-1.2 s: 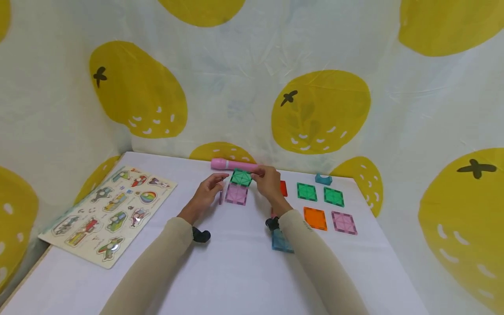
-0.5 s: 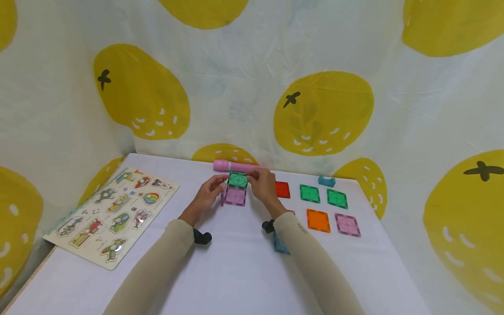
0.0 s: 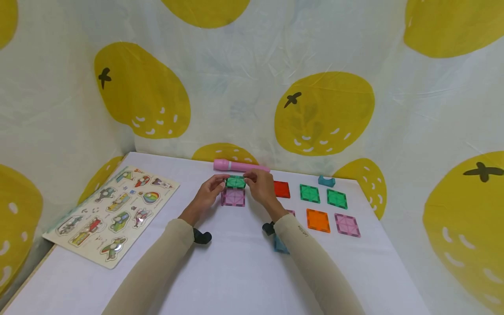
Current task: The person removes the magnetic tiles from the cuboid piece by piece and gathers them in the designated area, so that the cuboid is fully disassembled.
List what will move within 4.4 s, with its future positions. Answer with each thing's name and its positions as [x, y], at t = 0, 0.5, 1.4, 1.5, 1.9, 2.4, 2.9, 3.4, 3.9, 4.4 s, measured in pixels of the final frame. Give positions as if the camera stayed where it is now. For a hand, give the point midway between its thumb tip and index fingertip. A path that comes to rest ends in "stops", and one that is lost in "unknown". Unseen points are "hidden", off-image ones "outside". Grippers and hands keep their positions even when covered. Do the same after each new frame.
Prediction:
green square magnetic tile: [235, 183] [239, 176] [271, 191] [276, 196] [297, 211] [317, 233] [323, 243] stops
right hand: [249, 177] [255, 174] [289, 186] [294, 189] [315, 204] [335, 224] [339, 235] [337, 234] [306, 214] [263, 204]

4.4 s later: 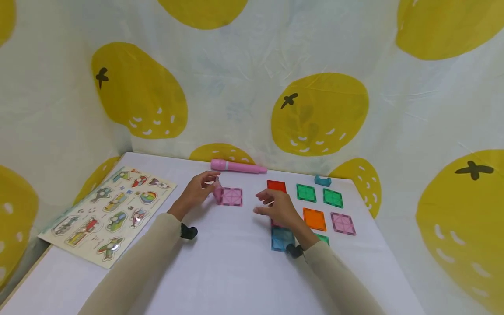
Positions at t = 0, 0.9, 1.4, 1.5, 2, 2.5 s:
pink square magnetic tile: [232, 197] [231, 197] [236, 195] [239, 195] [280, 207] [323, 228]
pink square magnetic tile: [217, 192] [211, 196] [214, 196] [215, 199] [238, 223] [271, 258]
left hand: [223, 180] [215, 197] [217, 199] [220, 200] [244, 226] [277, 259]
right hand: [260, 204] [234, 196] [239, 197] [243, 197] [283, 210] [327, 231]

